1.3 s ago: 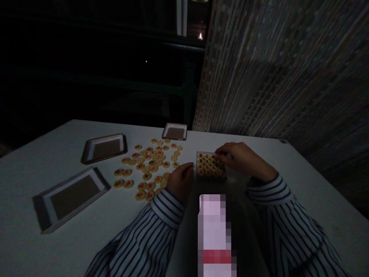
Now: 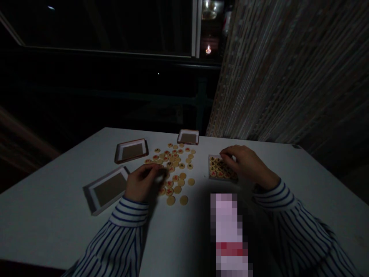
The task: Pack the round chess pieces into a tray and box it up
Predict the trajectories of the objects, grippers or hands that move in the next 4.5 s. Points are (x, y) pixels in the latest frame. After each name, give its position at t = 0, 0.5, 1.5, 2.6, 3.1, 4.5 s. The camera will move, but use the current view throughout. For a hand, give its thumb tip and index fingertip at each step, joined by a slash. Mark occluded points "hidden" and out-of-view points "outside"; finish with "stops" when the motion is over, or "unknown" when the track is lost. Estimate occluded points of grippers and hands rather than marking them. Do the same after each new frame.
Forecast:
round wooden chess piece with red character: (170, 192) (170, 192) (170, 192) (170, 190) (177, 182) (204, 161)
left hand: (159, 167)/(158, 166) (151, 181)/(152, 179) (160, 198)/(161, 185) (159, 195)/(159, 184) (165, 189)/(165, 181) (208, 163)/(204, 161)
right hand: (223, 156)/(220, 156) (206, 165)/(204, 166) (167, 199)/(171, 192) (166, 201)/(172, 189) (178, 186)/(177, 181) (211, 162)/(207, 160)

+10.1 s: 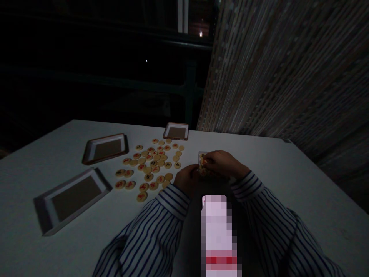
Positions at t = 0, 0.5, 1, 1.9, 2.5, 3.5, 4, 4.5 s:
left hand: (197, 173)/(200, 166) (197, 173)/(202, 167) (197, 173)/(200, 166) (197, 172)/(201, 167) (197, 173)/(201, 167) (196, 173)/(197, 165) (194, 189)/(197, 182) (194, 191)/(197, 183)
right hand: (205, 165)/(205, 162) (205, 166)/(203, 163) (205, 165)/(203, 165) (206, 166)/(204, 167) (206, 166)/(204, 167) (218, 153)/(213, 149) (226, 183)/(222, 179) (224, 188)/(219, 182)

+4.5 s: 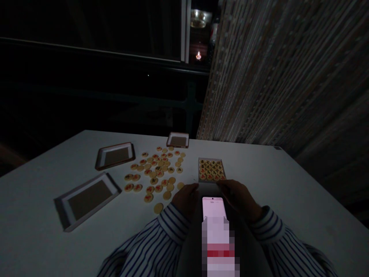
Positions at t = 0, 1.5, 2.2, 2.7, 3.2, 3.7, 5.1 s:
round wooden chess piece with red character: (164, 182) (164, 182) (164, 182) (164, 182) (165, 182) (165, 182) (167, 173)
left hand: (195, 192)/(198, 186) (148, 165)/(149, 163) (147, 173)/(148, 170) (150, 179)/(153, 175) (149, 178)/(153, 175) (149, 178)/(152, 172) (165, 175)/(166, 170)
right hand: (222, 189)/(218, 185) (217, 188)/(214, 186) (172, 182)/(174, 182) (162, 187)/(165, 184) (163, 185)/(166, 180) (162, 185)/(167, 180) (170, 176)/(168, 172)

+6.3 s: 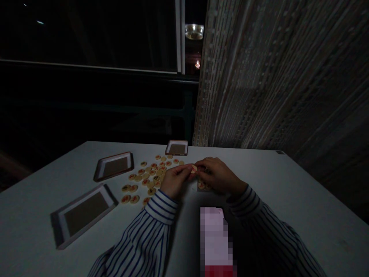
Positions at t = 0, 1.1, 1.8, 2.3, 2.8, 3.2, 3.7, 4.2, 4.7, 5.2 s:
round wooden chess piece with red character: (194, 169) (201, 170) (200, 171) (203, 170) (206, 171) (207, 173) (207, 175) stops
left hand: (194, 167)/(195, 166) (199, 170)/(199, 167) (198, 172)/(199, 169) (195, 175)/(196, 172) (197, 180)/(199, 177) (198, 182)/(202, 177) stops
right hand: (197, 173)/(194, 167) (202, 173)/(199, 168) (201, 174)/(198, 170) (205, 173)/(201, 168) (208, 174)/(205, 169) (210, 175)/(206, 172) (210, 177)/(208, 175) (211, 178)/(209, 178) stops

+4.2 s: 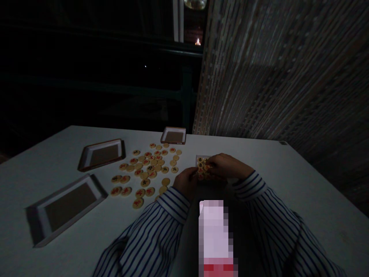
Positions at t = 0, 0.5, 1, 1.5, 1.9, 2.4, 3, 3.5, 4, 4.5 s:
right hand: (210, 169)/(209, 169) (210, 170)/(209, 170) (210, 170)/(209, 170) (212, 171)/(209, 171) (212, 171)/(211, 173) (213, 171)/(211, 173) (213, 171)/(211, 173) (212, 171)/(210, 173) (213, 168)/(211, 172) (218, 165)/(217, 168)

